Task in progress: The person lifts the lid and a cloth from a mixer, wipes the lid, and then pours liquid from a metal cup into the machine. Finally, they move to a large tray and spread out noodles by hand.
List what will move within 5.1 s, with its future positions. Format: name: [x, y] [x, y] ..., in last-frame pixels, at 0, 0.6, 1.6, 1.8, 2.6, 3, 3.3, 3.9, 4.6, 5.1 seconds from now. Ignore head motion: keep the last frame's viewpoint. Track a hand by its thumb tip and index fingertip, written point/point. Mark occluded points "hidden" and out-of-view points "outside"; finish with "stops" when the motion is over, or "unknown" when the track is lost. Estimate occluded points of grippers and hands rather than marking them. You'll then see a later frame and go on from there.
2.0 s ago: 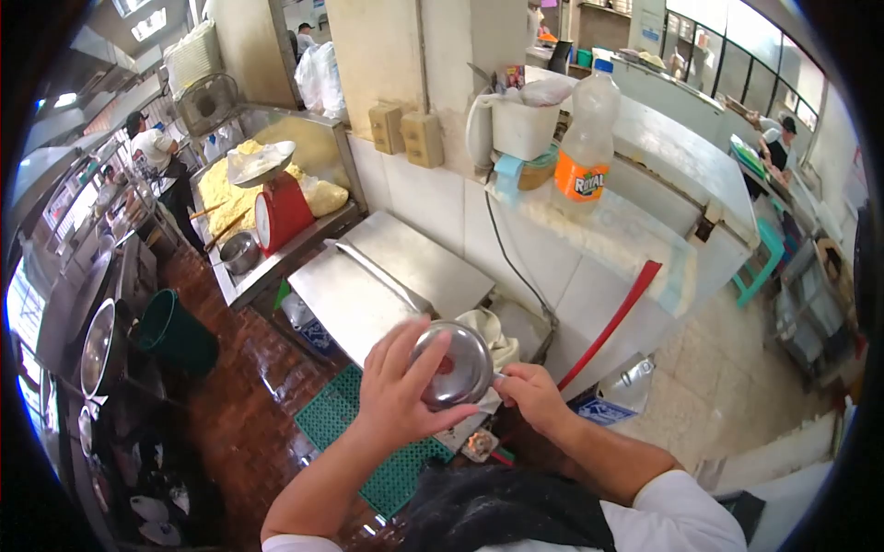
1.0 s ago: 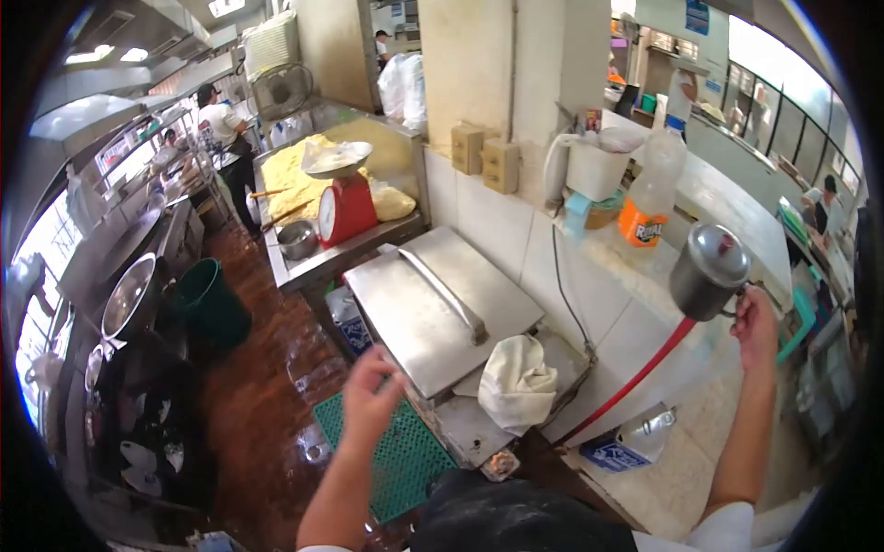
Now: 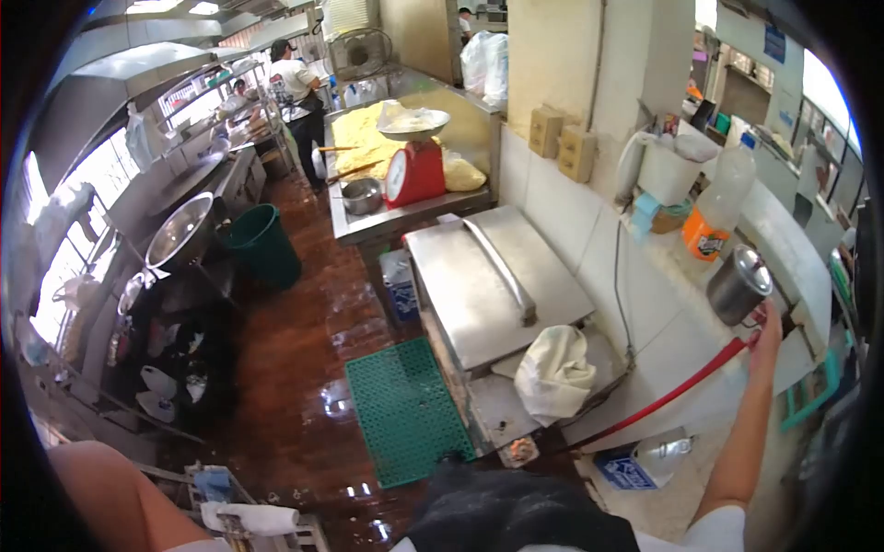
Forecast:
right hand: [770, 297]/[760, 305] [802, 343]/[798, 325] [326, 192]/[327, 194] [316, 170]/[317, 172] [304, 135]/[305, 137] [321, 116]/[322, 117] [325, 112]/[326, 112] [339, 112]/[338, 115] [340, 104]/[339, 105] [336, 98]/[336, 100]

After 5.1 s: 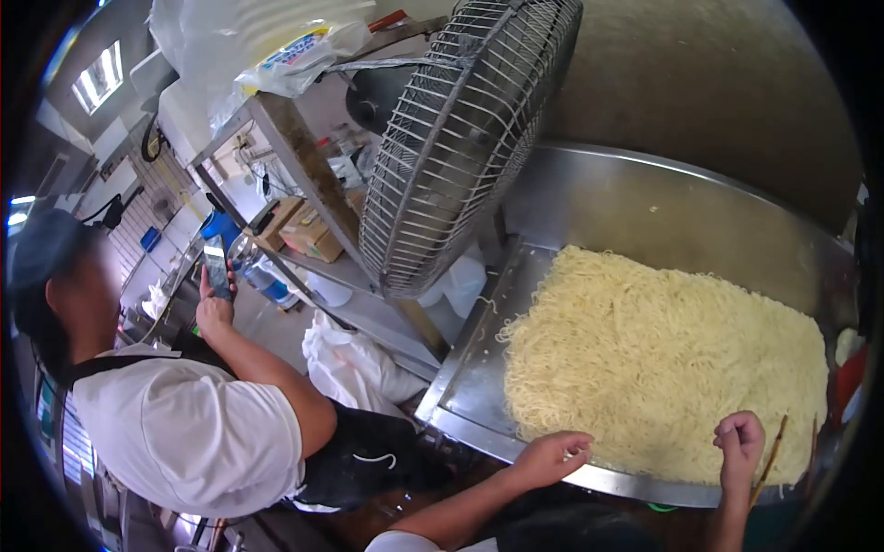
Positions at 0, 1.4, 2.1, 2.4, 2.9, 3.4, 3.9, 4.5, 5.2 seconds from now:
left hand: [589, 454]/[591, 438] [600, 463]/[605, 449] [605, 474]/[611, 460] [603, 475]/[609, 462] [606, 476]/[613, 461] stops
right hand: [726, 421]/[726, 426] [736, 470]/[736, 472] unknown

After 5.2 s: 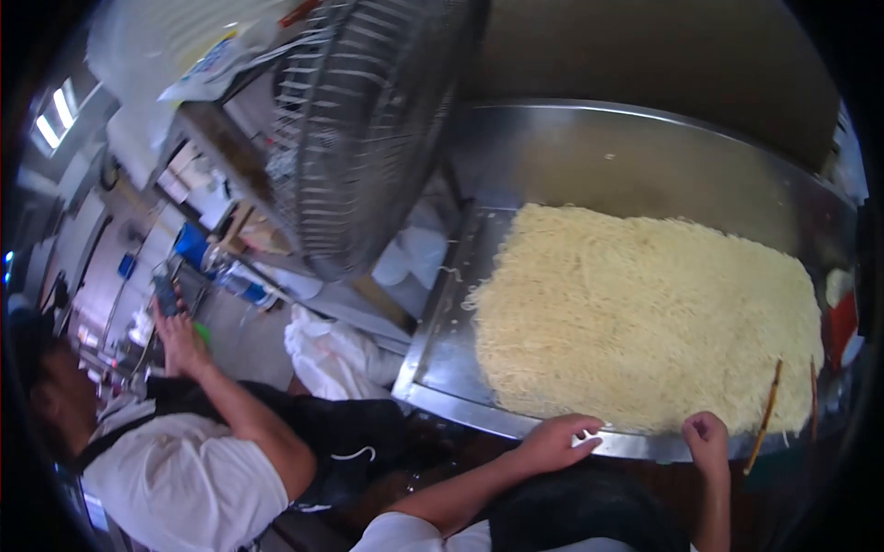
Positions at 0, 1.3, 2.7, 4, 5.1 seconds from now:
left hand: [596, 440]/[600, 422] [611, 434]/[614, 416] [610, 439]/[612, 422] [615, 440]/[618, 423] unknown

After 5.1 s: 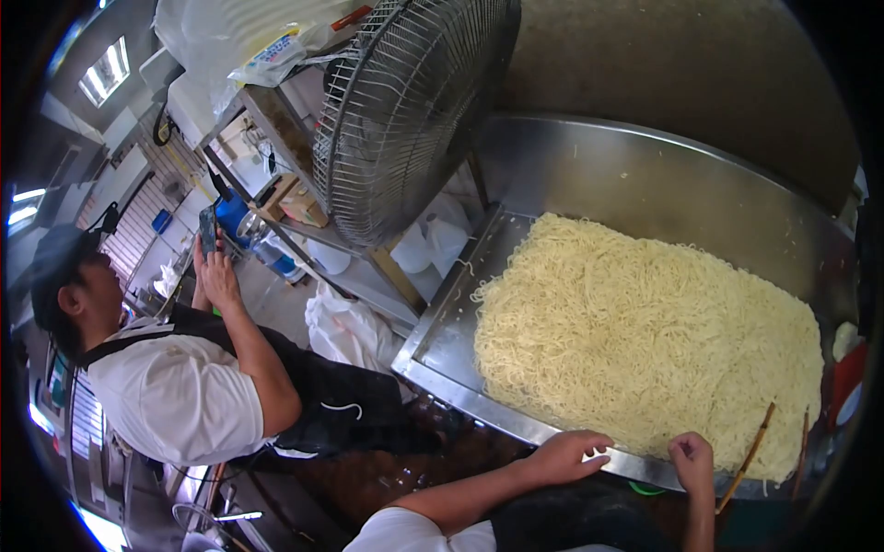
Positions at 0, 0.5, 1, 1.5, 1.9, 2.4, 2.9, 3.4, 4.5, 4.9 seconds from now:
right hand: [672, 445]/[673, 446] [668, 444]/[670, 445] [666, 444]/[668, 445] [664, 450]/[667, 451] [661, 451]/[664, 450] [660, 448]/[661, 450] [666, 456]/[668, 459] [670, 454]/[672, 455] [665, 454]/[668, 455] [651, 456]/[655, 456]

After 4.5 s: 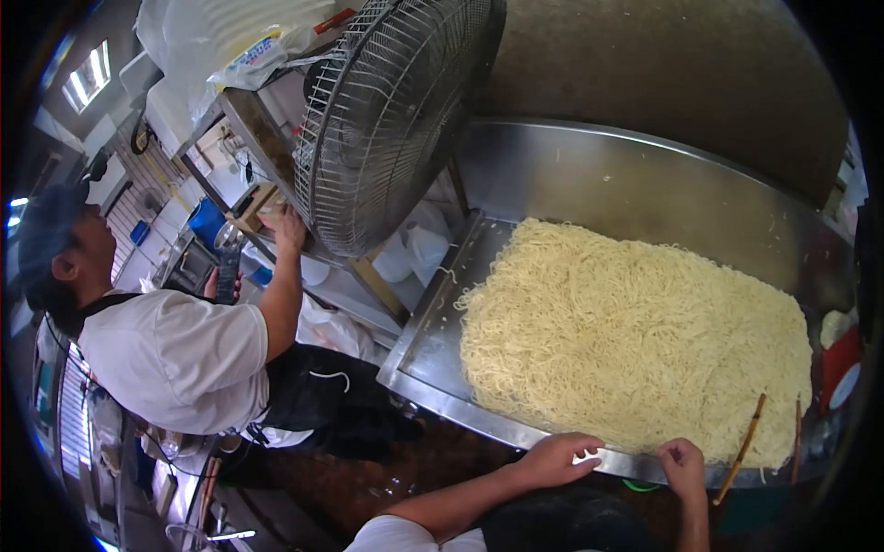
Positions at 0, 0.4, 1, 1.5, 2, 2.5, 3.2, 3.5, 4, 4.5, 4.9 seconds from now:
left hand: [595, 460]/[600, 442] [571, 457]/[577, 440] [542, 447]/[553, 430] stops
right hand: [661, 452]/[663, 452] [647, 455]/[651, 454] [613, 463]/[619, 462] [609, 459]/[615, 458] stops

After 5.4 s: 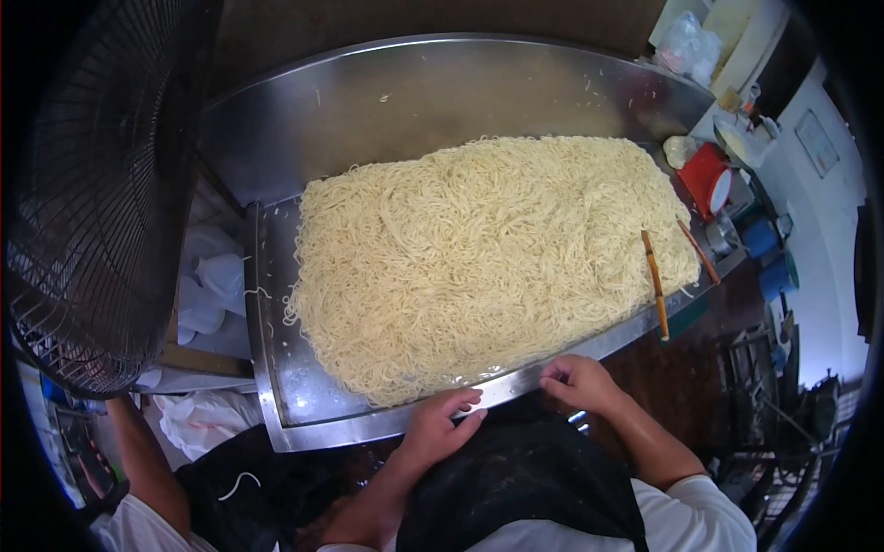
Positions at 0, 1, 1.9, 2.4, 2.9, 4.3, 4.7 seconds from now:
left hand: [481, 413]/[478, 392] [486, 415]/[482, 395] [483, 417]/[479, 397] [483, 417]/[479, 395] [480, 416]/[477, 394] [509, 406]/[501, 386] [570, 381]/[563, 360]
right hand: [546, 383]/[549, 379] [546, 385]/[550, 382] [543, 387]/[547, 383] [544, 386]/[548, 382] [544, 383]/[547, 378] [562, 375]/[564, 371] [602, 349]/[603, 345]

